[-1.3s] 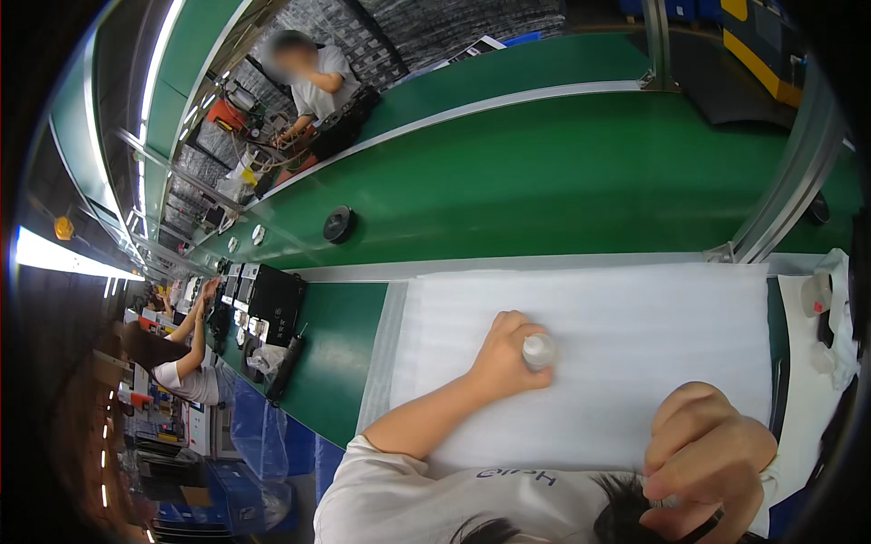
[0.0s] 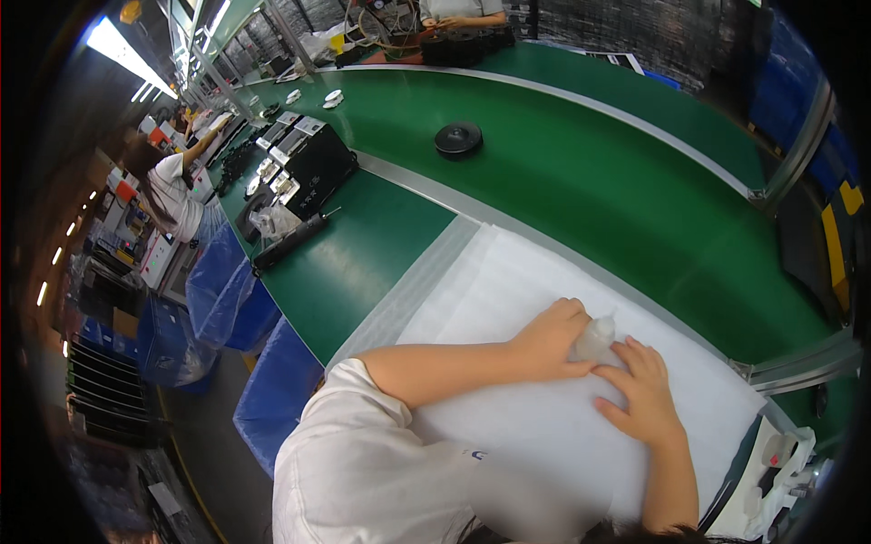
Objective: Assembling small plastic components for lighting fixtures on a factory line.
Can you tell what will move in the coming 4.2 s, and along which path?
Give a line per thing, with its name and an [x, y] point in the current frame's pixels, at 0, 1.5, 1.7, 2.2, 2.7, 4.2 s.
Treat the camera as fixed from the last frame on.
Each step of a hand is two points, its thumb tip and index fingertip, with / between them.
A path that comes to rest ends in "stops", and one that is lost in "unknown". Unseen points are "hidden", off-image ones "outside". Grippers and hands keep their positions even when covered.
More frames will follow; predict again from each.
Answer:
translucent squeeze bottle with nozzle: [593, 341] [587, 306] [587, 307] [579, 309] [569, 317] [540, 286]
left hand: [588, 366]/[590, 332] [588, 335]/[580, 311] [588, 336]/[579, 312] [579, 335]/[577, 307] [572, 339]/[568, 312] [546, 314]/[548, 276]
right hand: [604, 404]/[602, 376] [669, 403]/[693, 356] [678, 401]/[701, 360] [690, 360]/[692, 358] [688, 358]/[692, 361] unknown

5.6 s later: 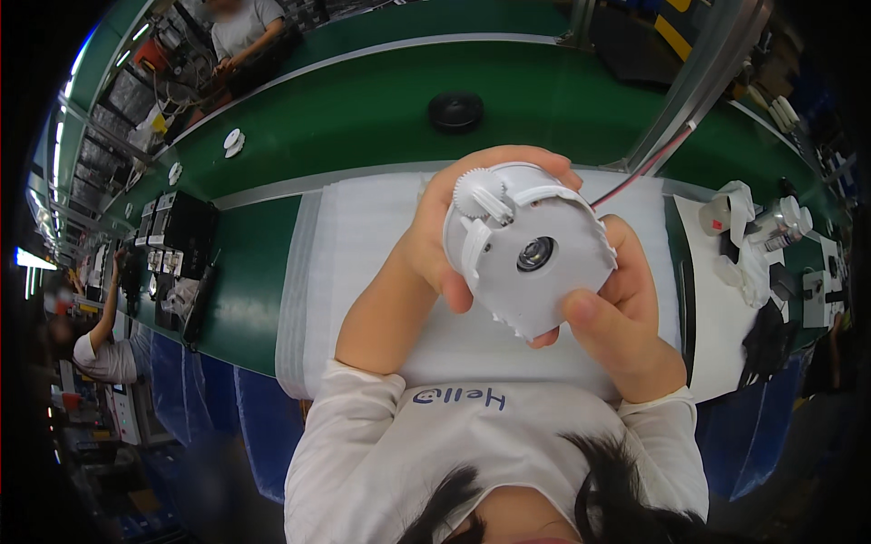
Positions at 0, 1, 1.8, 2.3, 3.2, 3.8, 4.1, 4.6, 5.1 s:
white plastic lens assembly with wire: [528, 252] [487, 222] [495, 207] [506, 228] [521, 211] [531, 200] [576, 214] [563, 249] [547, 252]
left hand: [447, 345]/[557, 163] [359, 291]/[530, 145] [368, 185]/[535, 163] [370, 215]/[560, 199] unknown
right hand: [575, 301]/[572, 261] [597, 350]/[587, 324] [735, 210]/[755, 189] [745, 188]/[749, 185] [758, 191]/[759, 190] [739, 204]/[746, 197] [737, 205]/[744, 194] stops

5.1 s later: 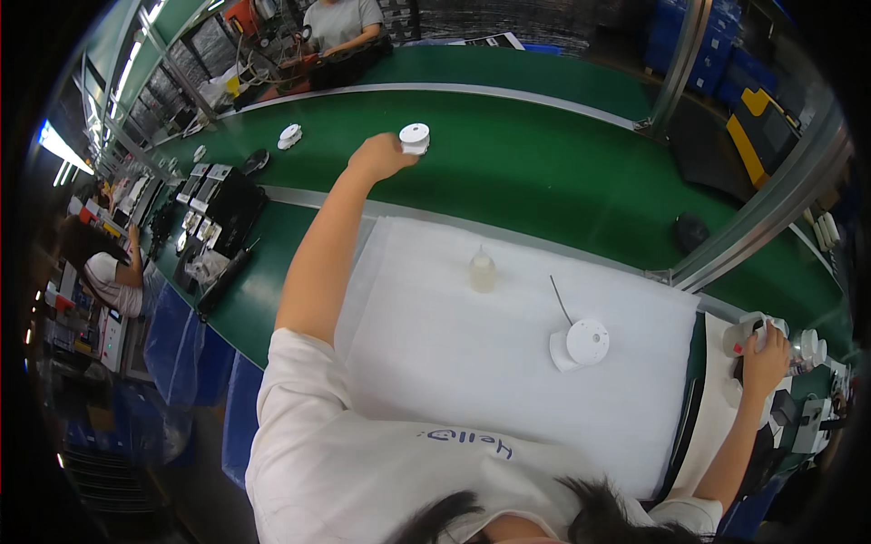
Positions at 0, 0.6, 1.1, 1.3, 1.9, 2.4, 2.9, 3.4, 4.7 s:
white plastic lens assembly with wire: [414, 139] [442, 141] [320, 181] [300, 223] stops
white plastic lens assembly with wire: [290, 136] [290, 136] [290, 136] [290, 136] [290, 136] [318, 134] [298, 166] [292, 246] [319, 234]
white wiping cloth: [755, 325] [754, 339] [761, 333] [764, 331] [765, 332] [772, 338] [768, 333] [760, 328] [761, 325]
left hand: [417, 162]/[399, 152] [455, 144]/[429, 139] [337, 188]/[308, 187] [313, 226]/[295, 220] [345, 160]/[337, 156] [349, 148]/[344, 141] [365, 181]/[366, 176] [337, 260]/[337, 258] [584, 360]/[572, 322]
right hand: [759, 337]/[770, 323] [763, 349]/[774, 335] [766, 345]/[775, 332] [766, 345]/[776, 331] [766, 349]/[778, 332] [768, 357]/[780, 338] [769, 347]/[781, 330] [766, 339]/[777, 321] [760, 332]/[770, 321]

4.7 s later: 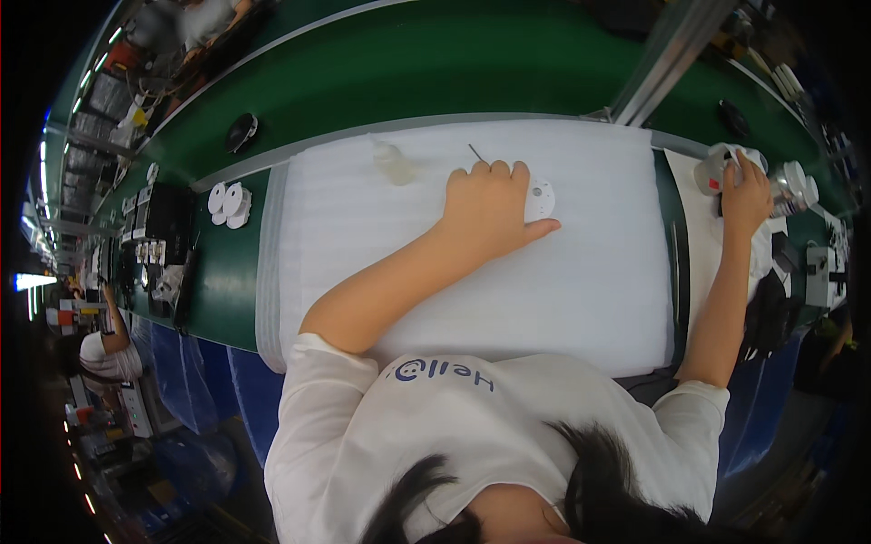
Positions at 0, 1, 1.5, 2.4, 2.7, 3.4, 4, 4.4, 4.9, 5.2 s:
white plastic lens assembly with wire: [535, 199] [396, 167] [435, 158] [406, 162] [376, 179] [376, 189] [420, 198] [413, 180] [419, 174] [410, 173]
white wiping cloth: [732, 158] [635, 142] [510, 160] [612, 204] [697, 189] [686, 179] [543, 260] [502, 216] [511, 189] [493, 176]
left hand: [538, 225]/[511, 189] [308, 137]/[434, 98] [380, 138]/[471, 109] [335, 103]/[465, 122] [301, 135]/[455, 132] [306, 116]/[470, 156] [354, 140]/[506, 178] [354, 180]/[473, 146] [366, 152]/[466, 142] [355, 168]/[459, 136]
right hand: [734, 165]/[741, 153] [722, 157]/[684, 103] [512, 230]/[495, 186] [696, 155]/[658, 127] [760, 186]/[723, 111] [723, 140]/[707, 114] [544, 277]/[547, 276] [493, 247]/[510, 243] [520, 223]/[501, 212] [515, 218]/[499, 211]

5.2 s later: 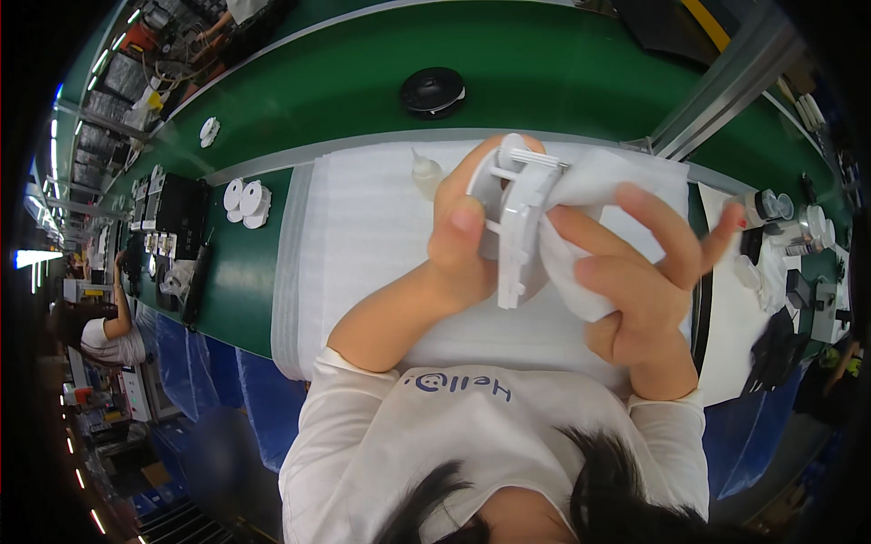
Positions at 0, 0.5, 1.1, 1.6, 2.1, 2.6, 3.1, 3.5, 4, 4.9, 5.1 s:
white plastic lens assembly with wire: [519, 218] [534, 215] [502, 242] [511, 263] [461, 216] [341, 103] [357, 80] [417, 45] [411, 85] [473, 99] [487, 104]
white wiping cloth: [592, 224] [596, 236] [684, 267] [696, 263] [749, 217] [799, 172] [751, 192] [746, 194] [713, 191] [712, 182] [782, 182]
left hand: [454, 205]/[545, 165] [486, 214]/[538, 158] [395, 180]/[552, 204] [404, 151]/[562, 233] [339, 180]/[493, 145] [331, 104]/[313, 76] [367, 71]/[332, 78] [419, 28]/[393, 47] [359, 76]/[357, 59] [529, 92]/[511, 91] [535, 22]/[506, 22]
right hand: [610, 274]/[595, 265] [606, 256]/[595, 254] [745, 239]/[748, 205] [770, 256]/[764, 202] [806, 208]/[808, 176] [808, 171]/[813, 161] [752, 199]/[761, 181] [744, 215]/[767, 178] [734, 218]/[751, 182] [732, 197]/[730, 180] [786, 200]/[787, 185]

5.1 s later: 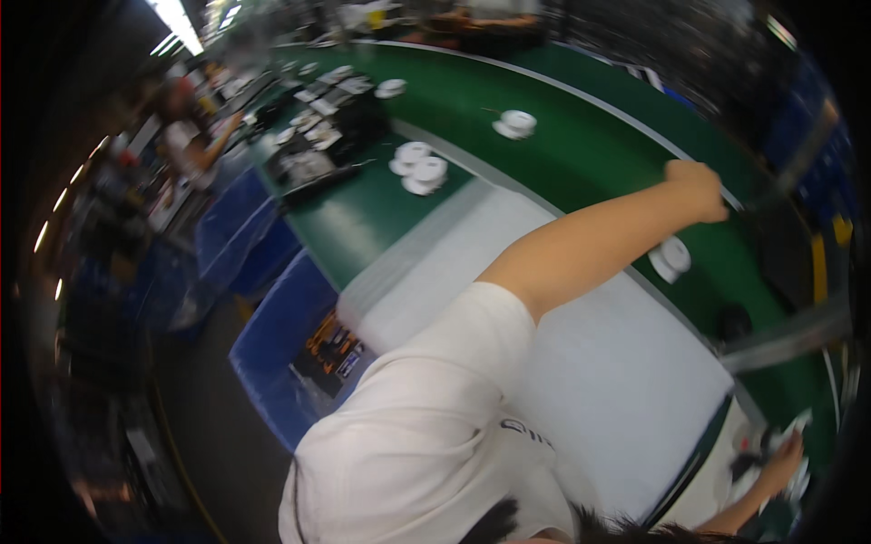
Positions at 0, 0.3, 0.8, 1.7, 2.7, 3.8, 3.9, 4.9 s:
translucent squeeze bottle with nozzle: [576, 269] [576, 269] [576, 269] [576, 269] [616, 246] [665, 282] [666, 283] [611, 274]
white plastic lens assembly with wire: [514, 125] [514, 125] [514, 125] [514, 125] [566, 160] [544, 189] [545, 190] [577, 233]
white wiping cloth: [795, 428] hidden hidden [759, 405] stops
left hand: [713, 213]/[694, 198] [582, 128]/[561, 123] [425, 258]/[419, 254] [427, 233]/[420, 229] [578, 180]/[556, 156] [563, 229]/[545, 186] [561, 236]/[544, 191] [547, 290]/[557, 284]

